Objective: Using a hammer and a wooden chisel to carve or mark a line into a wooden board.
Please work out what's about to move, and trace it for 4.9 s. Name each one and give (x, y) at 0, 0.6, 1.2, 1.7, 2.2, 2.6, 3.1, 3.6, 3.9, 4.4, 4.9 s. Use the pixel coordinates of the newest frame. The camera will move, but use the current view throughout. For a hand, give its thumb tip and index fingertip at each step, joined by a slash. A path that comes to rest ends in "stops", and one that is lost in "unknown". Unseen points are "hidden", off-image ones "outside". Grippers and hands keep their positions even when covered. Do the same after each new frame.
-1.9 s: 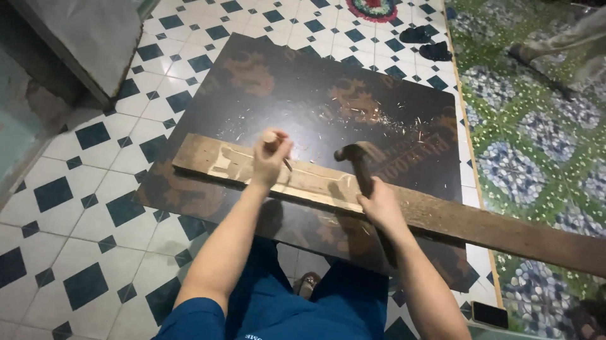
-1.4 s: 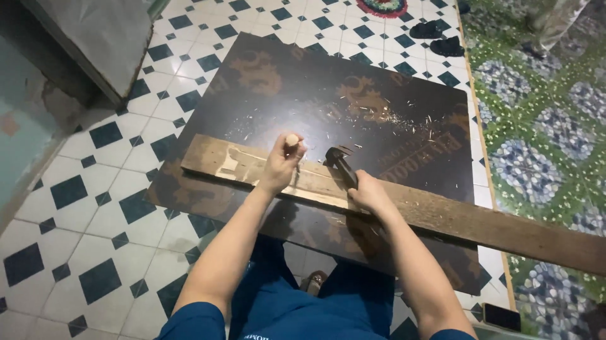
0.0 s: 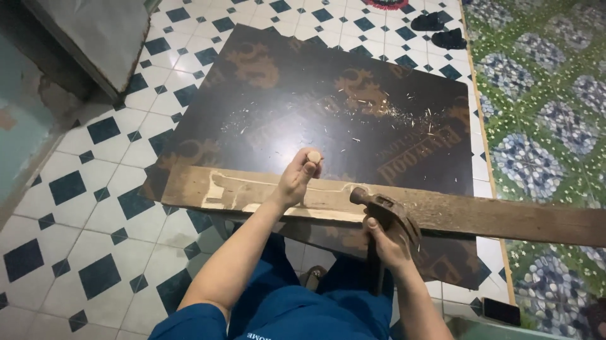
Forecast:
claw hammer: (381, 227) (380, 222) (387, 220) (377, 216) (357, 212) (343, 215) (398, 223) (428, 244) (424, 243) (413, 233) (417, 235)
wooden-handled chisel: (309, 168) (312, 172) (300, 177) (286, 196) (297, 196) (297, 198) (331, 208) (343, 204) (342, 200) stops
left hand: (313, 163)/(323, 161) (317, 168)/(326, 166) (288, 160)/(308, 180) (271, 188)/(298, 196) (302, 189)/(284, 187) (300, 181)/(300, 176) (354, 233)/(347, 210) (366, 204)/(355, 212) (366, 199)/(355, 209) (365, 192)/(350, 202) (370, 195)/(356, 204)
right hand: (370, 211)/(364, 212) (362, 211)/(362, 232) (367, 215)/(370, 236) (353, 216)/(361, 226) (325, 209)/(334, 173) (322, 213)/(322, 192) (375, 218)/(376, 225) (417, 235)/(410, 254) (409, 238)/(407, 254) (400, 214)/(391, 195) (404, 228)/(401, 230)

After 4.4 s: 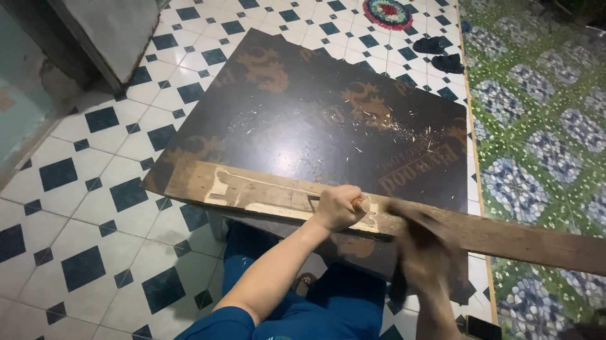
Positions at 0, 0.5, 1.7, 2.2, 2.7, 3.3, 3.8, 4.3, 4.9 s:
claw hammer: (413, 241) (412, 246) (404, 252) (347, 224) (363, 211) (384, 232) (386, 232) (344, 210) (347, 206)
wooden-handled chisel: (341, 201) (342, 204) (290, 202) (290, 195) (290, 190) (290, 209) (281, 195) (285, 193) (290, 190)
left hand: (366, 199)/(351, 209) (370, 203)/(356, 211) (307, 193)/(302, 204) (318, 200)/(314, 204) (300, 183)/(296, 191) (293, 208)/(308, 216) (297, 184)/(290, 196) (300, 184)/(299, 192) (306, 181)/(301, 189)
right hand: (402, 222)/(393, 204) (400, 237)/(397, 239) (389, 246)/(385, 246) (322, 221)/(317, 204) (335, 213)/(328, 197) (358, 225)/(366, 250) (362, 227)/(368, 254) (340, 222)/(350, 214) (340, 215)/(347, 199)

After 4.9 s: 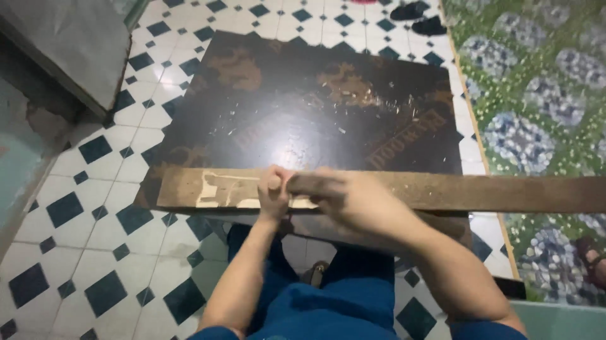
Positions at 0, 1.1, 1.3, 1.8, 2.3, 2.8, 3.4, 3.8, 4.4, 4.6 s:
claw hammer: (327, 192) (410, 211) (412, 209) (411, 208) (408, 204) (404, 197) (413, 240) (406, 244) (374, 203) (327, 186)
wooden-handled chisel: (276, 185) (332, 193) (333, 194) (329, 192) (325, 189) (322, 185) (239, 166) (269, 177) (277, 177) (278, 177)
left hand: (292, 173)/(288, 182) (356, 194)/(349, 196) (356, 195)/(348, 198) (353, 188)/(347, 196) (343, 183)/(337, 192) (336, 175)/(329, 188) (220, 146)/(228, 152) (276, 164)/(275, 173) (285, 162)/(283, 176) (285, 163)/(283, 174)
right hand: (321, 201)/(327, 184) (383, 202)/(396, 225) (384, 205)/(401, 226) (393, 203)/(404, 229) (388, 201)/(398, 227) (383, 192)/(386, 209) (396, 232)/(402, 257) (389, 237)/(395, 264) (350, 203)/(359, 195) (300, 195)/(299, 172)

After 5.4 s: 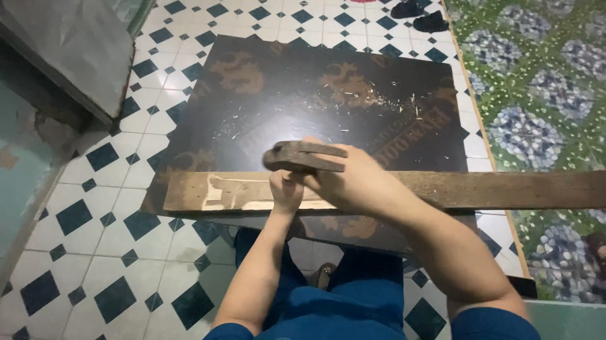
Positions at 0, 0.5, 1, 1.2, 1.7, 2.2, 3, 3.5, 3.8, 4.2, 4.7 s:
claw hammer: (312, 163) (385, 197) (383, 203) (382, 204) (380, 207) (377, 207) (363, 174) (306, 144) (281, 140) (292, 149) (401, 188)
wooden-handled chisel: (288, 179) (267, 187) (267, 160) (285, 163) (280, 161) (285, 159) (278, 165) (276, 168) (283, 168) (289, 174) (306, 188)
left hand: (302, 168)/(296, 183) (252, 173)/(249, 184) (268, 149)/(268, 148) (298, 154)/(286, 148) (278, 140)/(272, 139) (285, 139)/(284, 138) (272, 145)/(268, 144) (275, 158)/(268, 154) (293, 162)/(284, 152) (296, 164)/(288, 160) (330, 190)/(318, 200)
right hand: (294, 169)/(310, 170) (354, 204)/(356, 187) (362, 207)/(369, 196) (361, 213)/(368, 197) (367, 214)/(371, 203) (360, 216)/(359, 202) (342, 182)/(341, 175) (282, 149)/(298, 148) (264, 153)/(281, 152) (278, 162)/(293, 165) (381, 183)/(390, 208)

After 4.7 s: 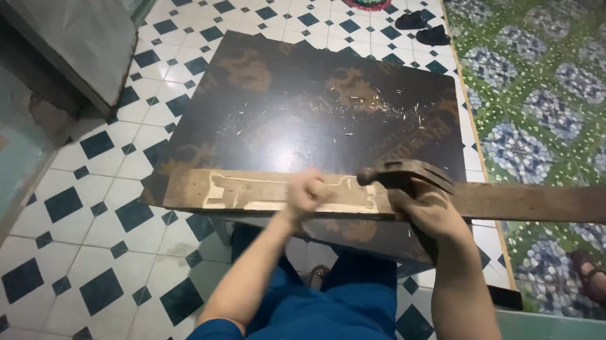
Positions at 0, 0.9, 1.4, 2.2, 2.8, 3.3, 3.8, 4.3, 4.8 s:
claw hammer: (409, 195) (420, 216) (431, 207) (400, 189) (403, 204) (402, 194) (397, 196) (395, 197) (362, 159)
wooden-handled chisel: (312, 189) (348, 187) (343, 183) (294, 166) (311, 166) (316, 168) stops
left hand: (336, 192)/(323, 202) (376, 190)/(362, 193) (379, 187)/(355, 188) (305, 153)/(302, 167) (333, 163)/(319, 169) stops
right hand: (390, 188)/(397, 213) (405, 206)/(408, 226) (416, 199)/(412, 200) (391, 179)/(393, 207) (384, 192)/(395, 225) (384, 179)/(397, 206) (377, 185)/(390, 212) (373, 183)/(386, 211) (340, 164)/(339, 145)

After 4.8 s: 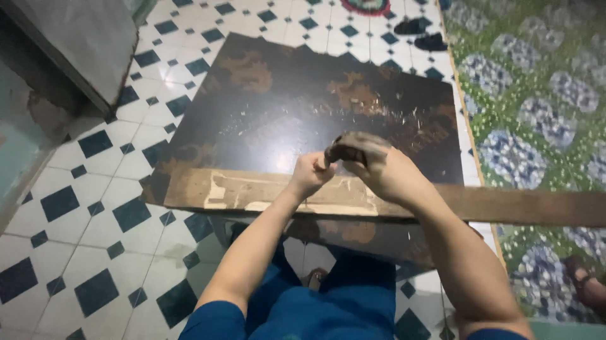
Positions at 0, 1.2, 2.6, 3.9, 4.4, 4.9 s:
claw hammer: (362, 159) (382, 182) (383, 170) (397, 206) (392, 206) (383, 192)
wooden-handled chisel: (317, 168) (320, 163) (324, 173) (285, 177) (287, 179) (290, 179)
left hand: (335, 166)/(322, 171) (339, 171)/(324, 173) (342, 181)/(332, 180) (302, 169)/(294, 181) (303, 174)/(296, 186) (312, 174)/(301, 186)
right hand: (340, 164)/(339, 145) (367, 157)/(363, 193) (360, 151)/(362, 182) (370, 196)/(382, 231) (370, 197)/(380, 230) (358, 187)/(370, 213)

